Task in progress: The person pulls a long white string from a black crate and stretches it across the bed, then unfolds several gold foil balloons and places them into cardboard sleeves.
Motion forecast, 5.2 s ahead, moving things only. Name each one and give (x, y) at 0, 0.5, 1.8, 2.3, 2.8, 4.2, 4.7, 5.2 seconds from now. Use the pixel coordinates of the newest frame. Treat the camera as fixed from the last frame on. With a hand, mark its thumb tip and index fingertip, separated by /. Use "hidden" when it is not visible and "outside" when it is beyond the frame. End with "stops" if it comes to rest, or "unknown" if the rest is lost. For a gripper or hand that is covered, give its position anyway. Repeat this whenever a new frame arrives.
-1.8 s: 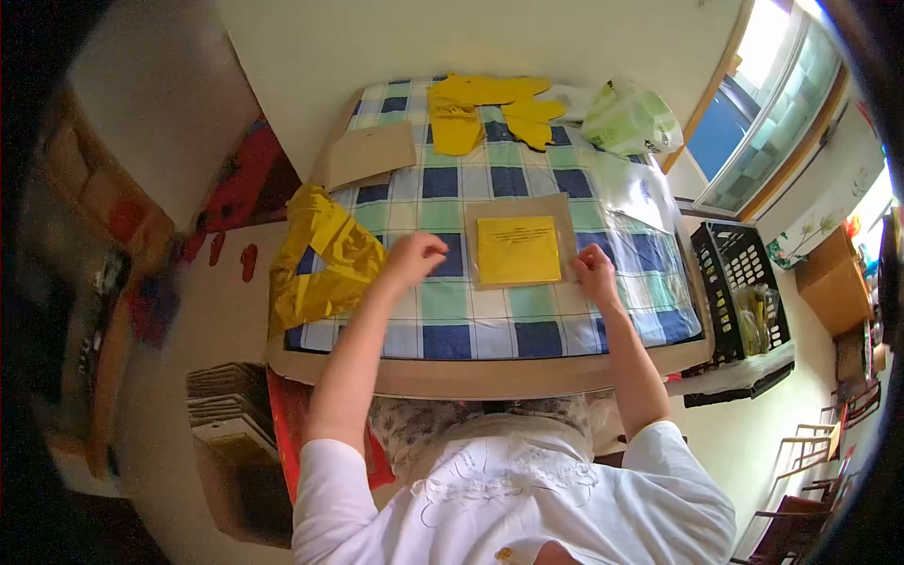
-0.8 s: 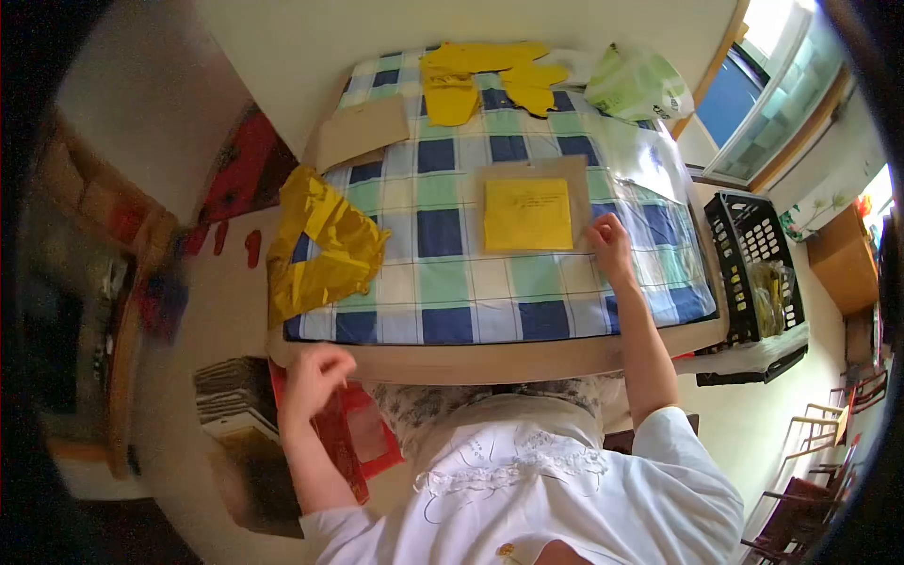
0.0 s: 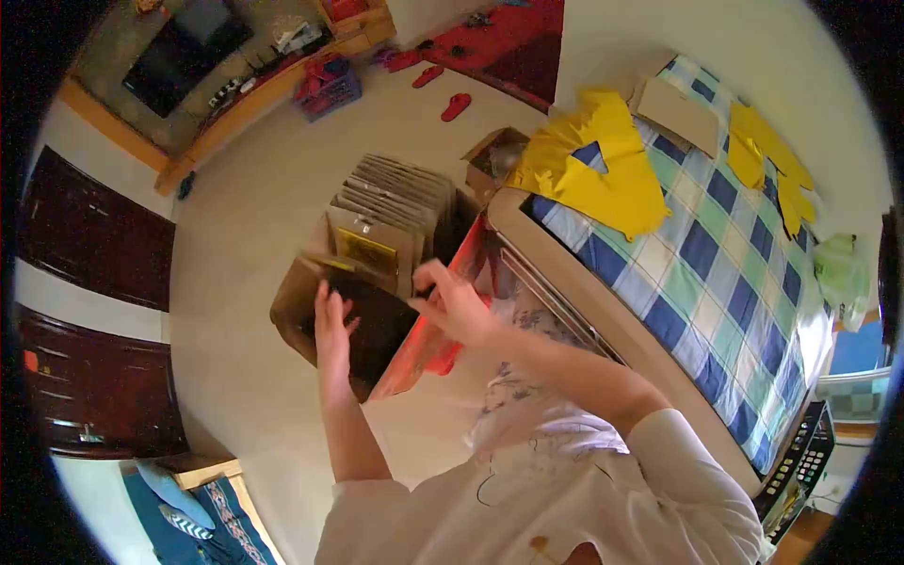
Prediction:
packaged gold balloon with cardboard backing: (356, 277) (384, 268) (537, 261) hidden hidden hidden hidden hidden
thick hank of white strings: (747, 537) (747, 537) (747, 537) (747, 537) (747, 537) (738, 547) (733, 540) (725, 540)
left hand: (328, 293)/(327, 283) (347, 245)/(332, 245) (657, 320)/(656, 316) (663, 251)/(665, 235) (645, 230)/(643, 219) (612, 221)/(613, 205) (619, 232)/(628, 215) (619, 252)/(627, 236)
right hand: (419, 300)/(422, 281) (571, 385)/(572, 368) (710, 386)/(707, 370) (748, 394)/(748, 382) (753, 339)/(753, 327) (758, 558)/(750, 564) (721, 509)/(722, 516) (711, 496)/(703, 507)

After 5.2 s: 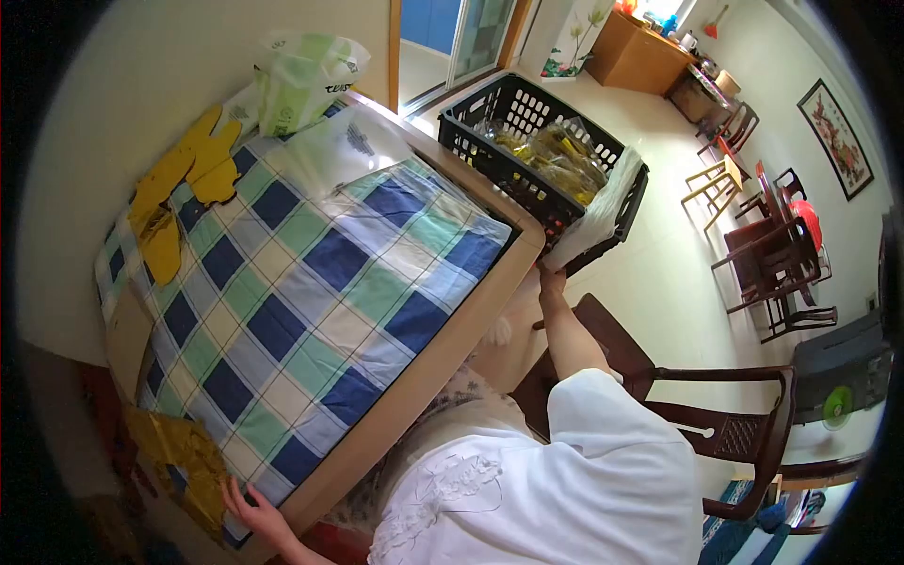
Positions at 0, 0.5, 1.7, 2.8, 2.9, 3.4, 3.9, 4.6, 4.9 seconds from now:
long bundle of white strings: (599, 212) (603, 211) (600, 218) (185, 96) (52, 246) hidden hidden hidden outside
thick hank of white strings: (599, 219) (600, 250) (679, 198) (678, 161) (668, 165) hidden hidden (572, 256) (572, 256)
left hand: (244, 488)/(229, 477) (264, 412)/(255, 390) (589, 244)/(578, 242) (75, 224)/(86, 179) unknown
right hand: (537, 259)/(551, 261) (578, 252)/(578, 254) (675, 205)/(666, 198) (667, 161)/(659, 156) (658, 161)/(650, 157) unknown

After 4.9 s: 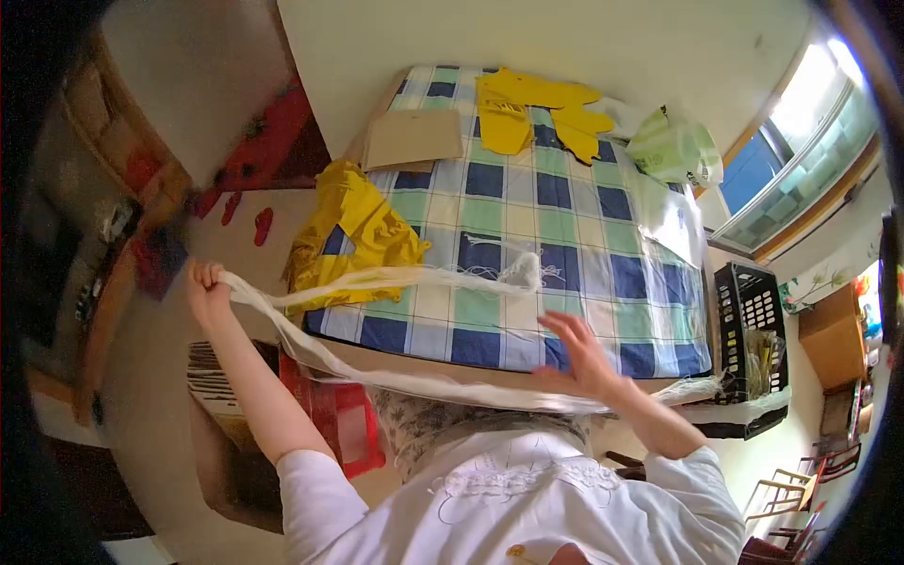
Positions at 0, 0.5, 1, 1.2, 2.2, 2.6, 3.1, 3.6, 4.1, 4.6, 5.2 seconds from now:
long bundle of white strings: (219, 280) (345, 247) (361, 285) (403, 340) (579, 344) (479, 330) (494, 293) (552, 347) (627, 347) (582, 339) (564, 343)
left hand: (191, 262)/(193, 280) (274, 168)/(298, 137) (127, 186)/(137, 178) (192, 244)/(203, 250) (535, 306)/(533, 321) (440, 252)/(451, 262) (455, 218)/(450, 238) (447, 219)/(445, 236) (522, 287)/(521, 304) (548, 307)/(539, 310) (556, 326)/(553, 325)
right hand: (538, 370)/(543, 321) (369, 334)/(366, 261) (606, 352)/(586, 351) (608, 352)/(596, 349) (650, 410)/(638, 406) (548, 441)/(545, 438) (514, 467)/(513, 460) (663, 517)/(648, 522) (824, 452)/(829, 440) (699, 412)/(705, 405) (583, 398)/(587, 355)

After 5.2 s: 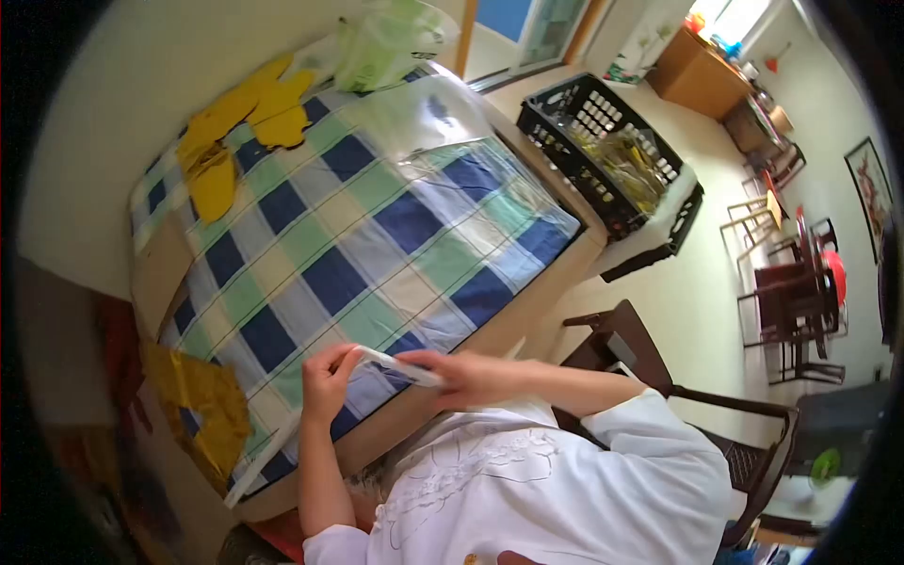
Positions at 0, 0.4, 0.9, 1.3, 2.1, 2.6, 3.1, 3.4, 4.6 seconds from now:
long bundle of white strings: (384, 360) (437, 335) (443, 308) (390, 329) (366, 381) (389, 369) (369, 392) (369, 397) (391, 377)
left hand: (363, 352)/(362, 351) (384, 349)/(384, 341) (403, 338)/(403, 322) (365, 364)/(353, 345) (278, 439)/(272, 432) (369, 376)/(356, 364) (233, 503)/(228, 492) (217, 503)/(209, 493) (260, 374)/(257, 375)
right hand: (441, 403)/(412, 356) (591, 306)/(578, 297) (606, 205)/(600, 206) (498, 232)/(491, 226) (432, 304)/(428, 300) (409, 349)/(405, 342) (423, 357)/(408, 346) (423, 357)/(414, 346) (311, 396)/(314, 397)

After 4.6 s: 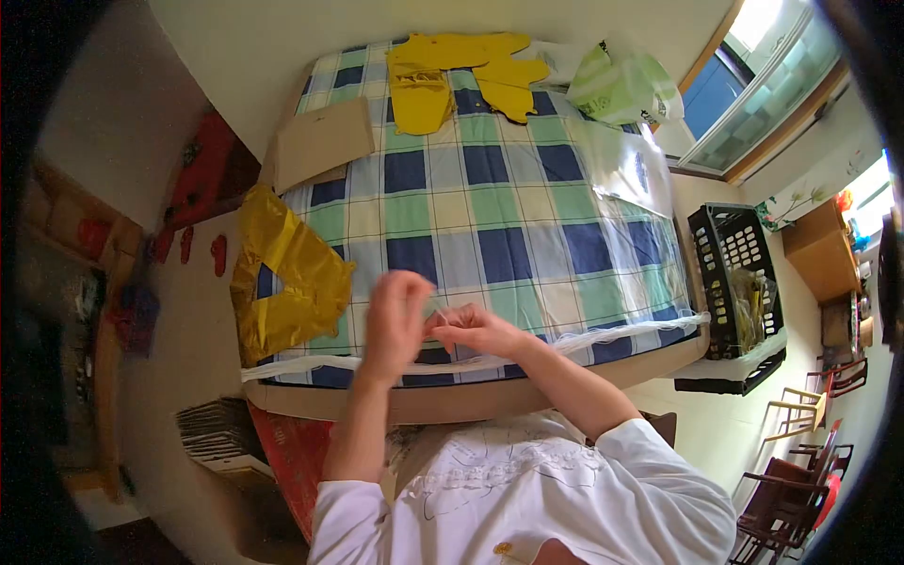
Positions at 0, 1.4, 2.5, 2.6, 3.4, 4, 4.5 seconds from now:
single white string: (435, 311) (484, 326) (432, 283) (404, 263) (503, 346) (499, 292) (514, 317)
left hand: (417, 292)/(413, 292) (466, 329)/(475, 320) (420, 282)/(431, 284) (398, 259)/(407, 256) (506, 354)/(518, 355) (499, 322)/(506, 308) (506, 310)/(517, 321)
right hand: (437, 338)/(434, 341) (497, 327)/(494, 322) (494, 328)/(492, 322) (510, 336)/(508, 331) (524, 324)/(520, 313) (514, 322)/(508, 308) (523, 327)/(518, 305)

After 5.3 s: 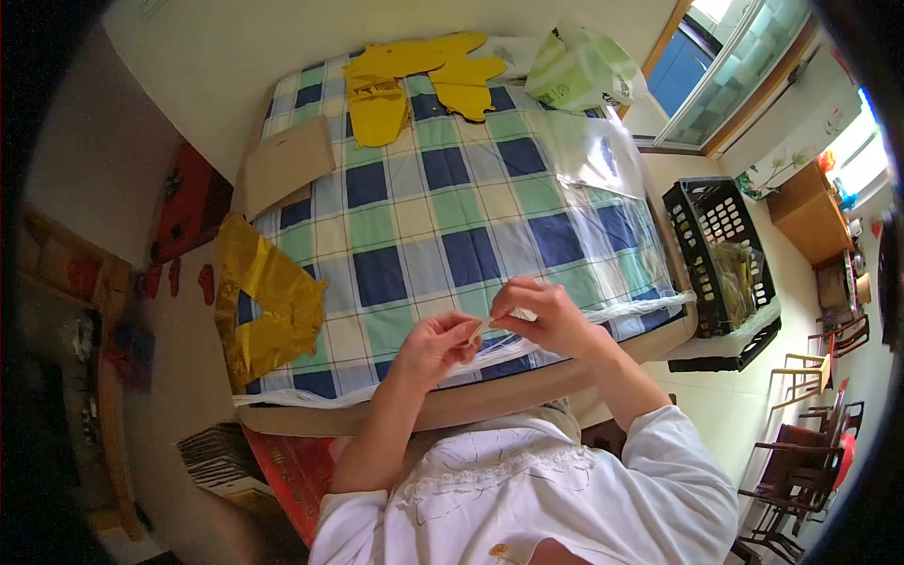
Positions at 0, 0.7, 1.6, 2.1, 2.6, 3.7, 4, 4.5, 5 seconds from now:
single white string: (482, 326) (576, 222) hidden hidden hidden hidden hidden hidden hidden
gold foil letter A balloon: (270, 301) (270, 301) (255, 291) (247, 294) (254, 297) (120, 166) (360, 178) (385, 242) (434, 237)
left hand: (467, 322)/(481, 324) (485, 304)/(497, 275) (295, 305)/(291, 306) (294, 301)/(288, 296) (200, 272)/(202, 269) (125, 164)/(114, 140) (459, 247)/(452, 239) (425, 309)/(406, 287) (398, 233)/(380, 201)
right hand: (496, 321)/(498, 316) (572, 235)/(573, 233) (555, 202)/(532, 185) (319, 300)/(295, 289) (320, 314)/(302, 306) (328, 307)/(305, 300) (504, 215)/(491, 206) (438, 215)/(418, 197) (500, 221)/(495, 194)

